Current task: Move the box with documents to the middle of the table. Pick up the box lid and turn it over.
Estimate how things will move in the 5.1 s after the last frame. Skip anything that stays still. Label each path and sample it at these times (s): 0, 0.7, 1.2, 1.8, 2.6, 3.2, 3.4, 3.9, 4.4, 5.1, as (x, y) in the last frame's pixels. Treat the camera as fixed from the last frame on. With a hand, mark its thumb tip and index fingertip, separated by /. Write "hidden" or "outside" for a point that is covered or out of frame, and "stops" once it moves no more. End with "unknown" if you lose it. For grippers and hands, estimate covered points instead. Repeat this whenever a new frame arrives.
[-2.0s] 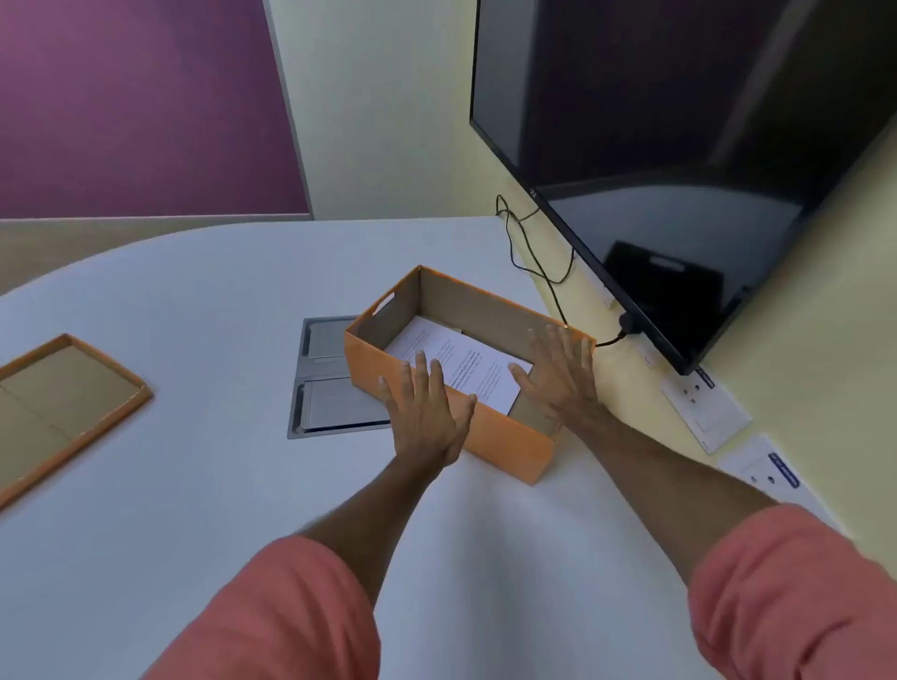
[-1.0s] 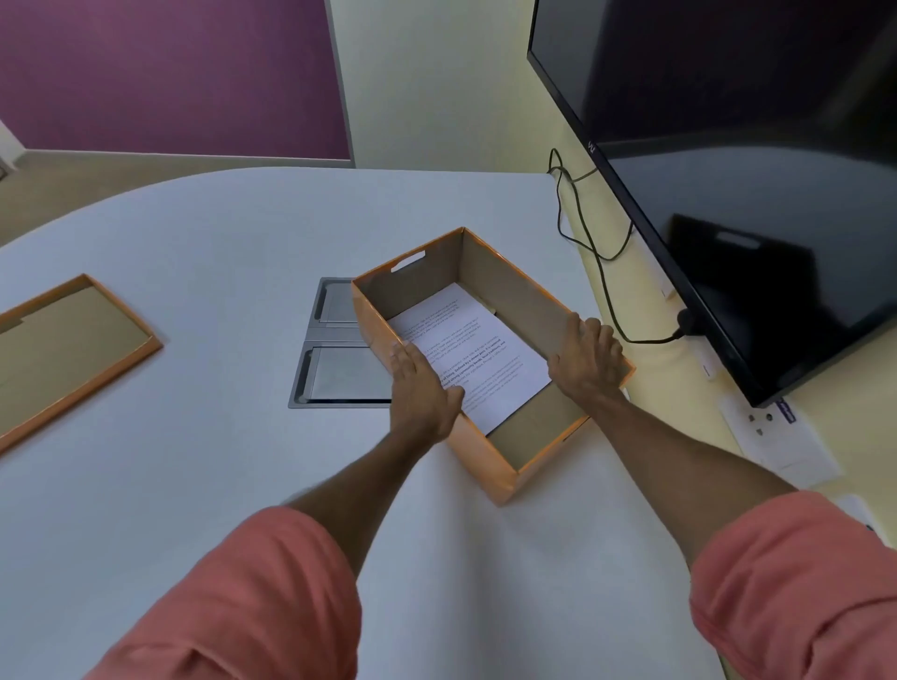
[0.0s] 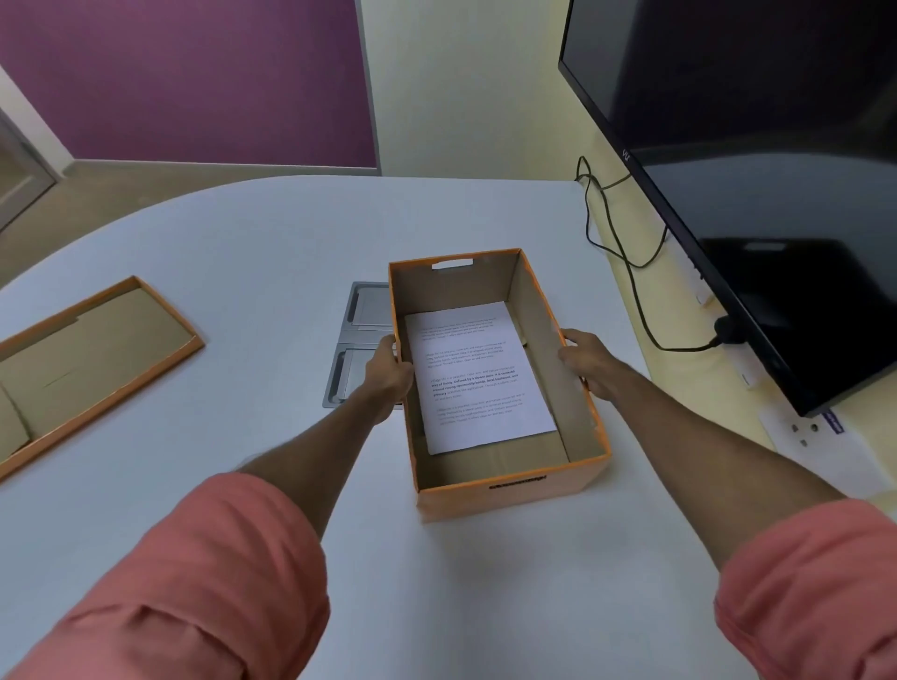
orange cardboard box with documents: (491, 381) (389, 427) (364, 499) (370, 500) (388, 453) stops
orange box lid: (77, 369) (77, 369) (77, 369) (77, 369) (77, 369) (77, 369) (77, 369) (106, 384) (129, 406) (165, 421)
left hand: (408, 361)/(403, 337) (263, 417)/(261, 370) (215, 490)/(223, 442) (239, 502)/(228, 454) (99, 465)/(75, 407) outside outside outside (55, 459)/(50, 427) (16, 400)/outside
right hand: (563, 353)/(560, 335) (465, 426)/(460, 415) (424, 508)/(429, 474) (409, 498)/(441, 476) (175, 451)/(229, 384) outside/(45, 361) outside/(30, 370) (15, 422)/(57, 387) (95, 438)/(103, 408) (131, 414)/(175, 385)

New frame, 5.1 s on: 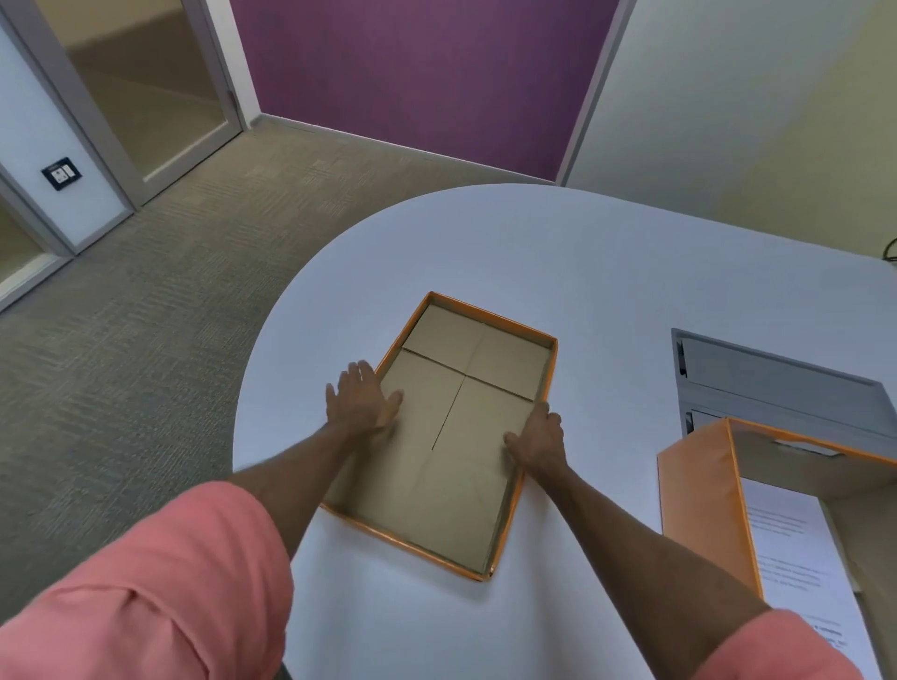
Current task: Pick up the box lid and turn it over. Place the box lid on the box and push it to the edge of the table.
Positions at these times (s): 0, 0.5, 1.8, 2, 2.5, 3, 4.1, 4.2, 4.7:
orange box lid: (448, 425) (463, 419) outside outside outside outside outside (895, 569) (879, 634)
left hand: (401, 391)/(365, 370) (378, 340)/(384, 373) outside outside outside outside/(836, 409) (848, 461)/(760, 455) (832, 483)/(761, 470) (808, 542)/(759, 529)
right hand: (509, 436)/(541, 411) (557, 434)/(559, 414) outside outside outside outside outside outside outside

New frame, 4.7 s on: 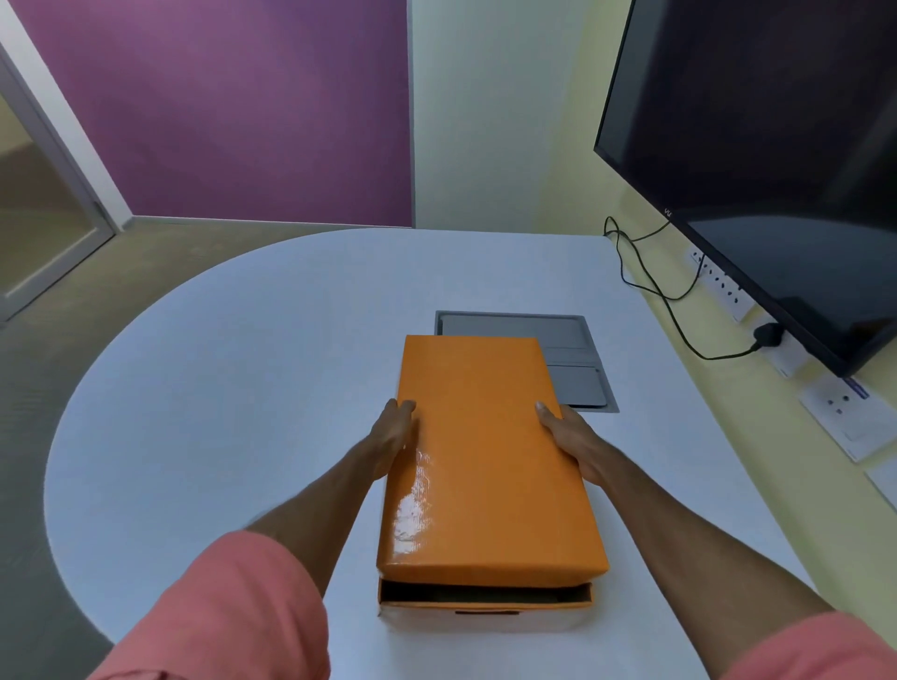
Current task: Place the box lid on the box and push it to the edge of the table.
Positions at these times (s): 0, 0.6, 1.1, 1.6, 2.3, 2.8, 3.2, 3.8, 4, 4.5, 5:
orange box lid: (485, 451) (484, 468) (486, 473) (485, 474) (482, 476) (483, 476) (484, 477) (533, 482) (592, 485) (728, 520) (768, 531)
left hand: (409, 400)/(408, 408) (426, 447)/(406, 425) (435, 487)/(406, 448) (434, 494)/(406, 455) (468, 423)/(438, 386) (467, 416)/(439, 389) (387, 402)/(400, 434) (437, 386)/(447, 429) (514, 408)/(498, 430) (651, 483)/(614, 464) (697, 500)/(652, 479)
right hand: (536, 399)/(541, 406) (531, 444)/(566, 421) (485, 498)/(503, 456) (485, 506)/(502, 463) (486, 413)/(505, 380) (487, 416)/(505, 381) (541, 424)/(554, 439) (631, 423)/(602, 453) (660, 457)/(659, 463) (798, 484)/(787, 487) (831, 491)/(816, 488)

